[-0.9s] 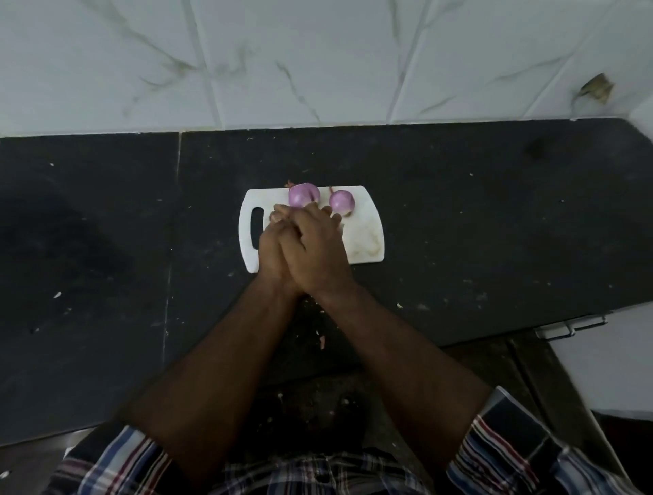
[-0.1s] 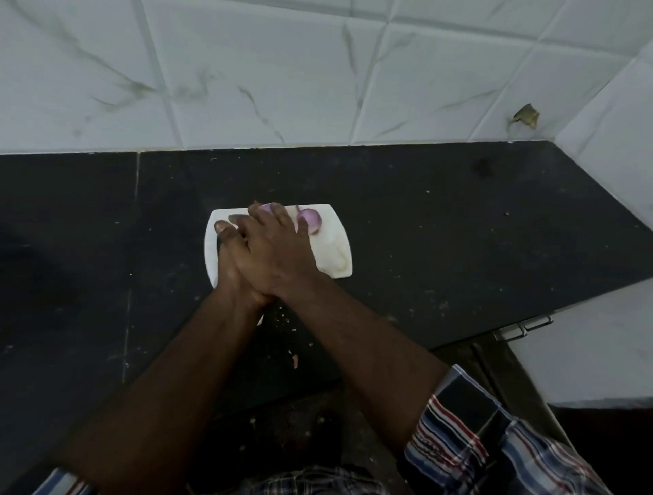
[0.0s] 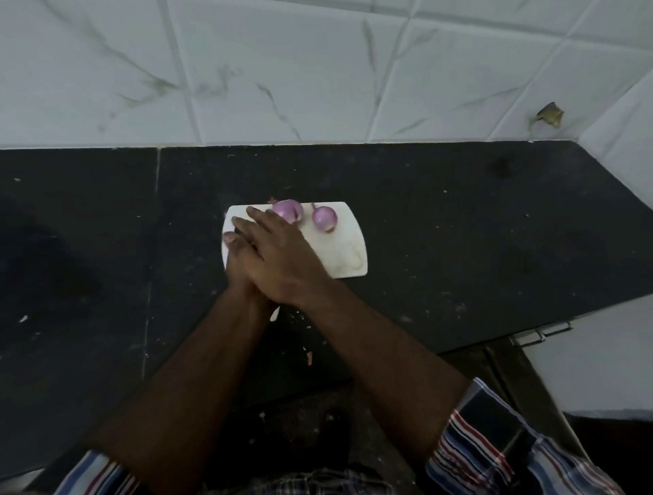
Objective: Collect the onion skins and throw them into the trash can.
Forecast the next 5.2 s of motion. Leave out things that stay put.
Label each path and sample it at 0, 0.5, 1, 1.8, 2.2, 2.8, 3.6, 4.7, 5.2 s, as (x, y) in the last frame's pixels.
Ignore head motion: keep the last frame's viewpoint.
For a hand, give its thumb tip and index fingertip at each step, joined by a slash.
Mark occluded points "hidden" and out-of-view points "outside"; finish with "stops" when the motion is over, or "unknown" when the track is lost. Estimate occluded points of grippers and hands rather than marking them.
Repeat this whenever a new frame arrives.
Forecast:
bunch of onion skins: hidden (245, 291) (246, 291) (227, 290) (213, 297) (241, 310) (225, 328) (284, 425) (287, 426)
pale onion skin scraps: (274, 314) (274, 314) (274, 314) (274, 314) (274, 314) (274, 314) (286, 350) (287, 339) (279, 360)
right hand: (234, 232)/(235, 223) (285, 285)/(293, 258) (277, 289)/(267, 268) (282, 277)/(276, 261) (254, 325)/(242, 304) (322, 288)/(313, 278) (277, 323)/(257, 308) (281, 338)/(259, 330) (272, 355)/(253, 362)

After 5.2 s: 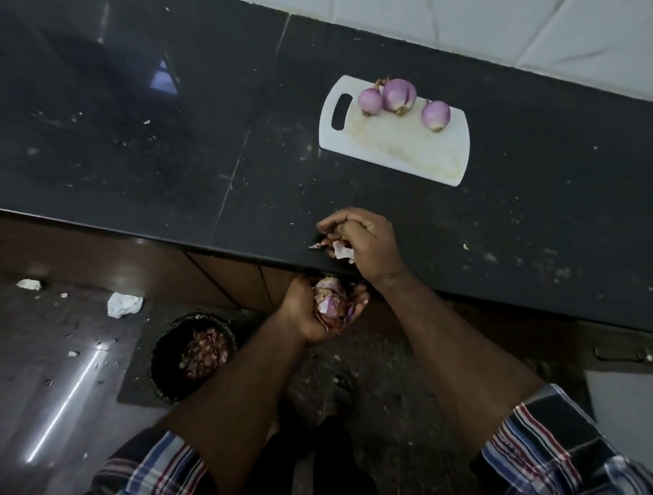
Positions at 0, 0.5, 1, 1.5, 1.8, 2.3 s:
bunch of onion skins: (332, 303) (318, 300) (308, 297) (284, 294) (274, 292) (270, 292)
pale onion skin scraps: (341, 250) (336, 292) (327, 289) (305, 286) (297, 283) hidden
left hand: (328, 267)/(360, 276) (316, 269)/(340, 272) (308, 269)/(330, 270) (285, 268)/(302, 263) (277, 269)/(291, 260) (278, 265)/(283, 259)
right hand: (344, 225)/(323, 225) (360, 186)/(344, 177) (359, 185)/(341, 179) (338, 160)/(321, 155) (270, 195)/(252, 191) (253, 250)/(236, 242)

